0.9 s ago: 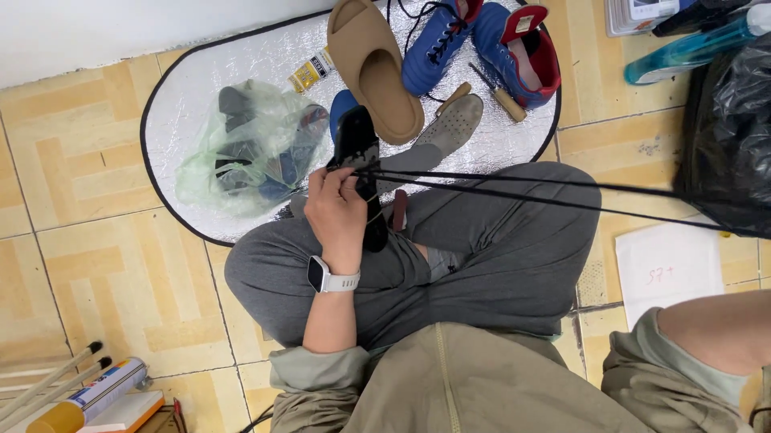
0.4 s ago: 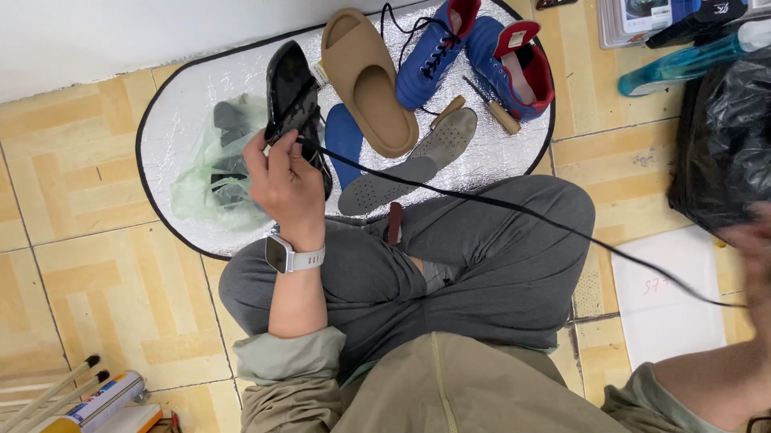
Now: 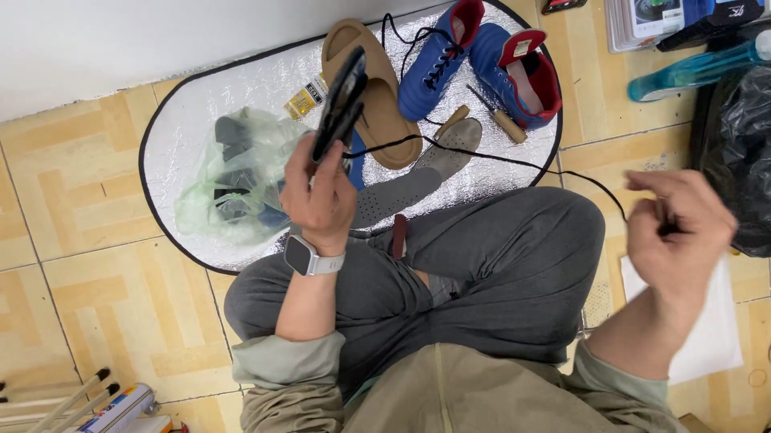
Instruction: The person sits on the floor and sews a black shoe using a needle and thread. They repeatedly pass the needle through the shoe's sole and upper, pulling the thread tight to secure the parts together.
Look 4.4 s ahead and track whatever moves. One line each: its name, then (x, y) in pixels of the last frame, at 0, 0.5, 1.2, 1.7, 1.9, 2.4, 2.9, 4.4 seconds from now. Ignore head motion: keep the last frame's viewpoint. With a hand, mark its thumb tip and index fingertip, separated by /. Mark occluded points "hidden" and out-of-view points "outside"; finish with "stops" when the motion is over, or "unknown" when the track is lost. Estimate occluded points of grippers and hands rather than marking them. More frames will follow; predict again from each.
black sandal with camouflage strap: (339, 114) (430, 149) (433, 141) (439, 134) (438, 135) (434, 144) (432, 144) (414, 139)
long black shoelace: (506, 160) (566, 170) stops
left hand: (330, 149)/(344, 143) (404, 156)/(411, 152) (399, 154)/(403, 153) (409, 153)/(420, 154) (408, 153)/(419, 150) (406, 148)/(402, 171) (397, 168)/(401, 159) (389, 160)/(391, 151)
right hand: (643, 206)/(621, 176) (429, 171)/(429, 137) (426, 145)/(434, 144) (435, 141)/(441, 141) (435, 139)/(440, 138) (424, 145)/(428, 142) (428, 145)/(433, 139) (419, 142)/(405, 147)

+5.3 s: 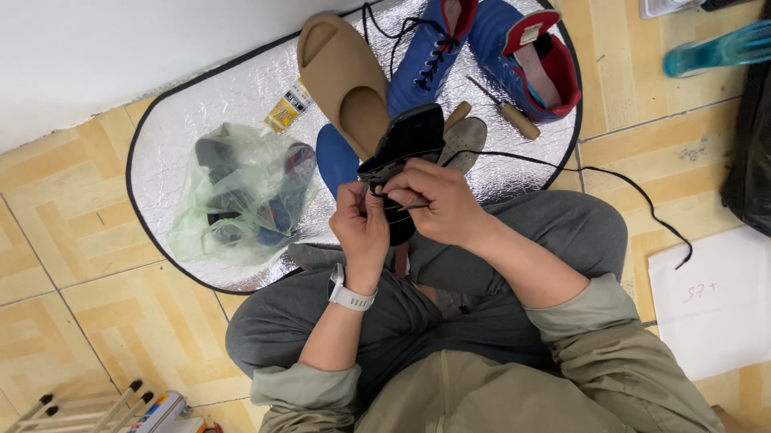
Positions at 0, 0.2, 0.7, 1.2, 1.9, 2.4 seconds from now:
black sandal with camouflage strap: (401, 162) (403, 163) (416, 168) (421, 170) (425, 187) (419, 184)
left hand: (371, 183)/(375, 191) (375, 186)/(378, 194) (392, 189)/(386, 197) (390, 192)/(386, 197) (389, 203)/(382, 193) (387, 200)/(380, 194)
right hand: (391, 186)/(384, 194) (394, 189)/(386, 179) (408, 187)/(403, 192) (407, 184)/(402, 195) (461, 224)/(422, 189) (453, 221)/(432, 187)

